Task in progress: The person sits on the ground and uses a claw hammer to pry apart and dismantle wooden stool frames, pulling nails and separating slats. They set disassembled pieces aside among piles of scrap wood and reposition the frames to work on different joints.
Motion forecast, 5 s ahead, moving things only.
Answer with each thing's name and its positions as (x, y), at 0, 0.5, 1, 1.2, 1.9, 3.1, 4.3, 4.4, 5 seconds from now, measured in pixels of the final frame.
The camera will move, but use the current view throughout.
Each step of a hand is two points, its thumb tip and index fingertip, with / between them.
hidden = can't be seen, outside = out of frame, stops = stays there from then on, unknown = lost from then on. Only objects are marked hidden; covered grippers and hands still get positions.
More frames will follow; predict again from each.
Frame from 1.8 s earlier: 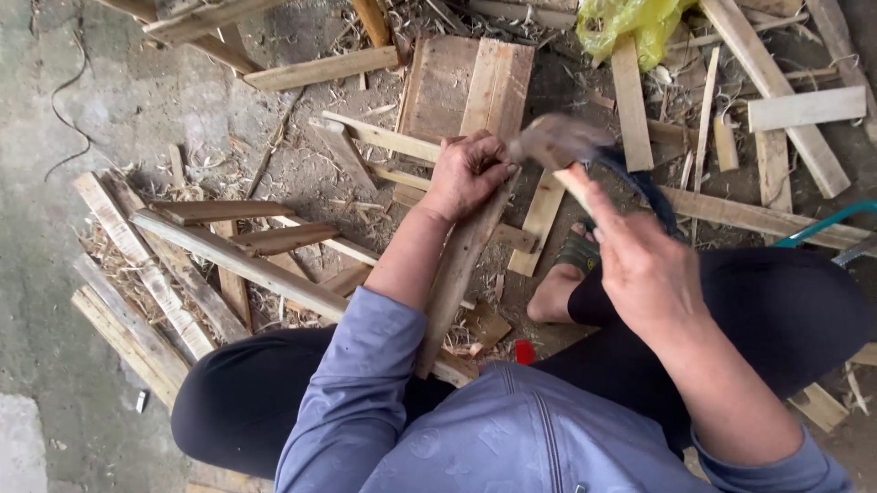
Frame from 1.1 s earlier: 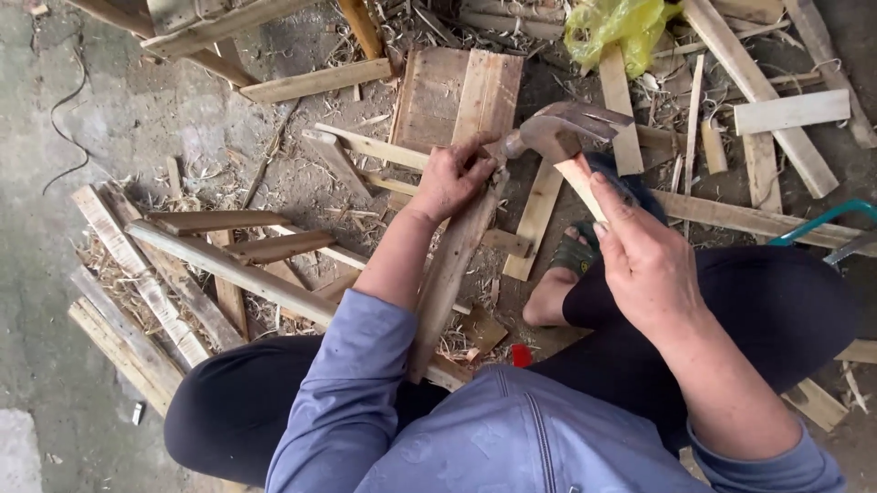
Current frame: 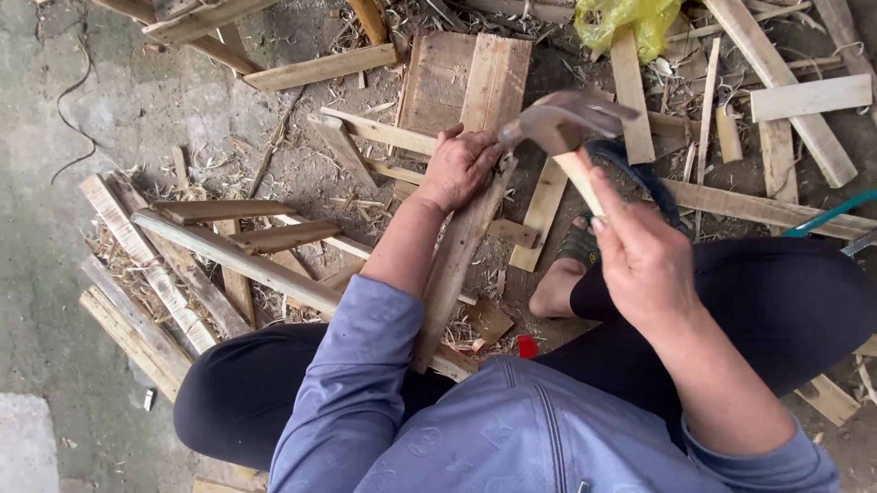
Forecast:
claw hammer: (584, 181) (601, 194) (584, 189) (601, 211) (590, 227) (605, 211) (603, 246) (577, 230) (579, 232)
right hand: (602, 222)/(593, 169) (609, 234)/(611, 185) (596, 228)/(592, 177) (605, 239)/(610, 194) (592, 235)/(602, 187) (606, 238)/(616, 193) (602, 258)/(605, 213) (581, 244)/(588, 200) (578, 239)/(588, 195)

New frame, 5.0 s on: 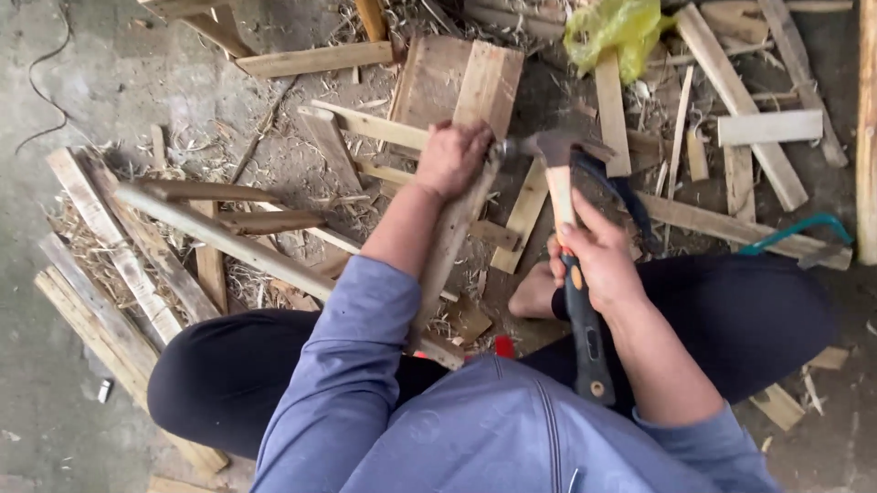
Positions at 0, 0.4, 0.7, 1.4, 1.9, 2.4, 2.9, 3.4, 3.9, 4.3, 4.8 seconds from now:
claw hammer: (565, 222) (576, 210) (565, 210) (556, 233) (539, 227) (570, 253) (547, 228) (553, 244) (576, 259) (571, 257) (550, 232)
left hand: (489, 135)/(490, 132) (488, 129)/(490, 127) (487, 130)/(489, 139) (479, 135)/(476, 145) (469, 132)/(462, 148) (468, 129)/(469, 134) (470, 135)/(473, 138) (474, 141)/(474, 142) (472, 135)/(474, 136) (471, 136)/(472, 131) (465, 135)/(469, 137)
right hand: (564, 228)/(574, 189) (573, 216)/(585, 174) (563, 217)/(573, 175) (537, 254)/(552, 243) (534, 256)/(554, 265) (567, 281)/(558, 287) (541, 258)/(548, 268) (548, 275)/(555, 307) (569, 286)/(563, 304) (565, 281)/(564, 314) (545, 259)/(544, 267)

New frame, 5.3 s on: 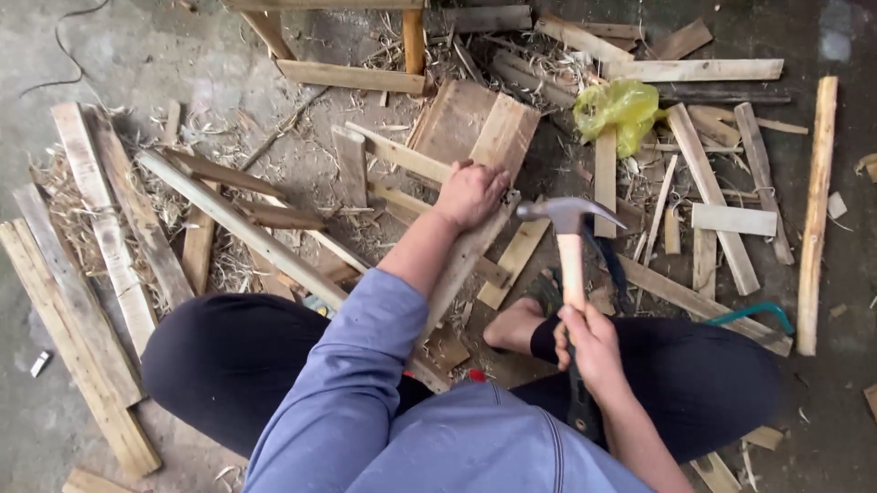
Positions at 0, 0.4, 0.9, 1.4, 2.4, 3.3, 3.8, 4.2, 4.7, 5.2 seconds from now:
claw hammer: (573, 285) (578, 282) (567, 267) (574, 269) (564, 264) (600, 274) (569, 275) (561, 270) (558, 264) (569, 253)
left hand: (505, 175)/(501, 178) (506, 179)/(503, 177) (502, 188)/(498, 190) (501, 182)/(495, 185) (494, 175)/(492, 175) (491, 164)/(489, 158) (491, 176)/(488, 179) (492, 175)/(491, 175) (486, 175)/(485, 171) (486, 174)/(483, 176)
right hand: (568, 312)/(561, 317) (571, 305)/(563, 319) (559, 287)/(557, 316) (566, 294)/(568, 328) (551, 283)/(560, 296) (585, 289)/(581, 311) (557, 298)/(565, 310) (555, 290)/(566, 301) (548, 286)/(559, 303) (559, 276)/(572, 291)

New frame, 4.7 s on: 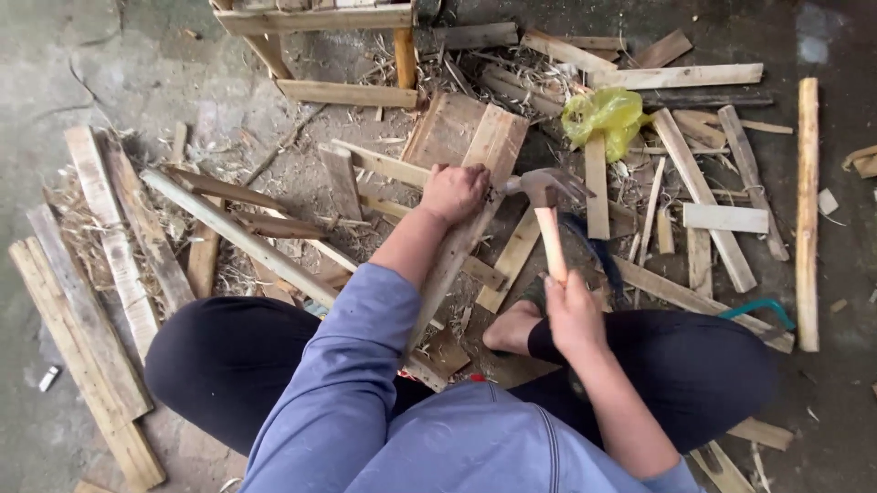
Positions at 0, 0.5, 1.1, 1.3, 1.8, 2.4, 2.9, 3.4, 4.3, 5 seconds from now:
claw hammer: (555, 257) (563, 244) (594, 229) (569, 225) (534, 180) (521, 177) (509, 176) (510, 177) (560, 256) (566, 263)
partial wooden chair frame: (448, 266) (447, 260) (442, 266) (441, 267) (443, 271) (434, 270) (430, 265) (429, 264) (420, 274) (414, 273)
left hand: (483, 175)/(483, 172) (483, 174)/(481, 177) (484, 172)/(474, 182) (479, 167)/(473, 178) (488, 189)/(475, 187) (473, 187)/(470, 191) (468, 183)/(468, 190) (469, 184)/(465, 189) (463, 191)/(462, 184) (453, 191)/(453, 189)
right hand: (545, 279)/(557, 296) (554, 267)/(569, 282) (576, 247)/(577, 265) (546, 240)/(553, 248) (506, 201)/(515, 189) (503, 204)/(510, 194) (495, 203)/(497, 191) (495, 200)/(496, 190) (563, 299)/(567, 274) (571, 296)/(570, 272)

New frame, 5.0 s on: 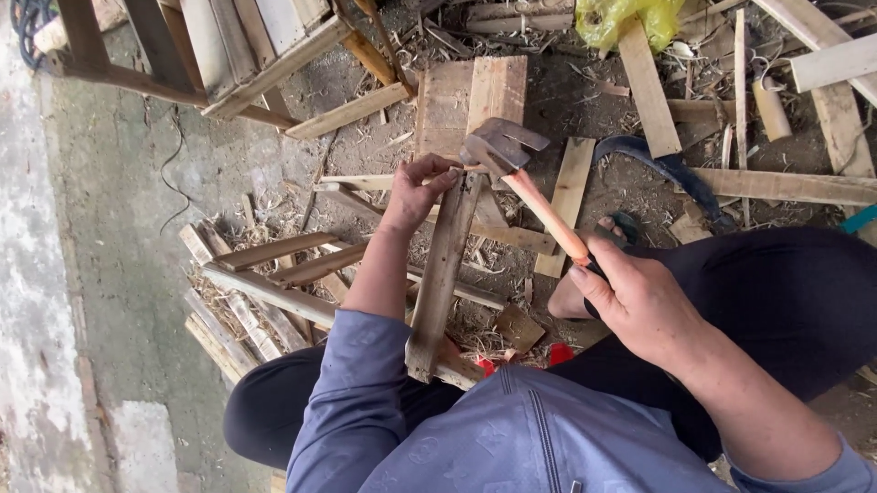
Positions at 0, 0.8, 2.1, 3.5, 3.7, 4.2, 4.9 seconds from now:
claw hammer: (562, 236) (542, 234) (560, 178) (505, 128) (506, 128) (582, 149) (569, 228)
partial wooden chair frame: (443, 274) (455, 280) (443, 262) (457, 249) (458, 246) (466, 252) (475, 245)
left hand: (454, 178)/(454, 175) (471, 184)/(466, 176) (475, 159)/(468, 148) (320, 276)/(315, 280) (321, 276)/(314, 279) (323, 274)/(317, 277) (322, 264)/(329, 262)
right hand: (575, 274)/(572, 243) (555, 276)/(562, 265) (545, 213)/(555, 212) (502, 163)/(507, 145) (506, 163)/(509, 147) (574, 166)/(587, 152) (523, 86)/(526, 64)

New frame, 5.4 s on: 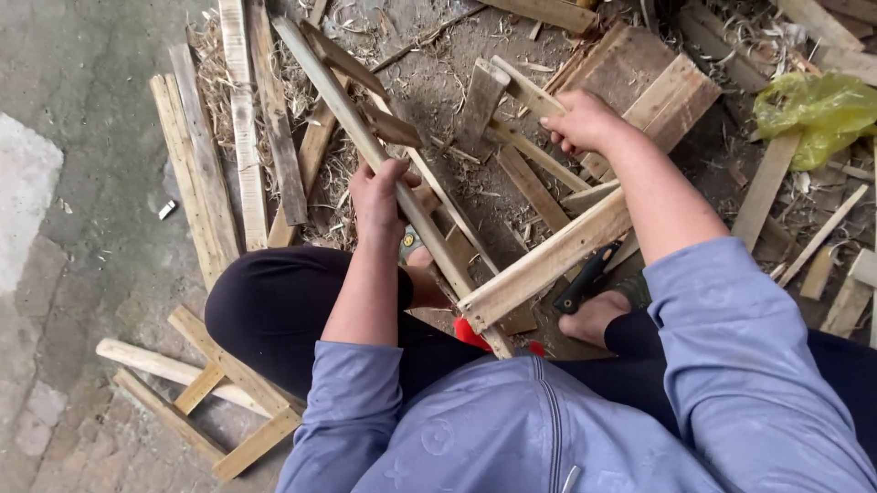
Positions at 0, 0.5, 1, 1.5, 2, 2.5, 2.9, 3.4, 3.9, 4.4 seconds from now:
partial wooden chair frame: (554, 257) (554, 279) (563, 290) (554, 287) (582, 312) (597, 331) (604, 282) (597, 273) (604, 323) (536, 254)
left hand: (402, 167)/(396, 155) (381, 142)/(387, 154) (373, 146)/(381, 168) (433, 80)/(421, 103) (458, 120)/(441, 122) (496, 168)/(480, 148) (550, 223)/(551, 217) (547, 218)/(541, 215) (501, 168)/(492, 156) (325, 63)/(334, 83)
right hand: (546, 121)/(543, 124) (586, 115)/(582, 90) (629, 116)/(623, 85) (670, 132)/(667, 107) (715, 148)/(715, 118) (719, 172)/(746, 139) (759, 172)/(767, 159) (736, 168)/(734, 159) (753, 158)/(756, 141) (646, 133)/(637, 77)

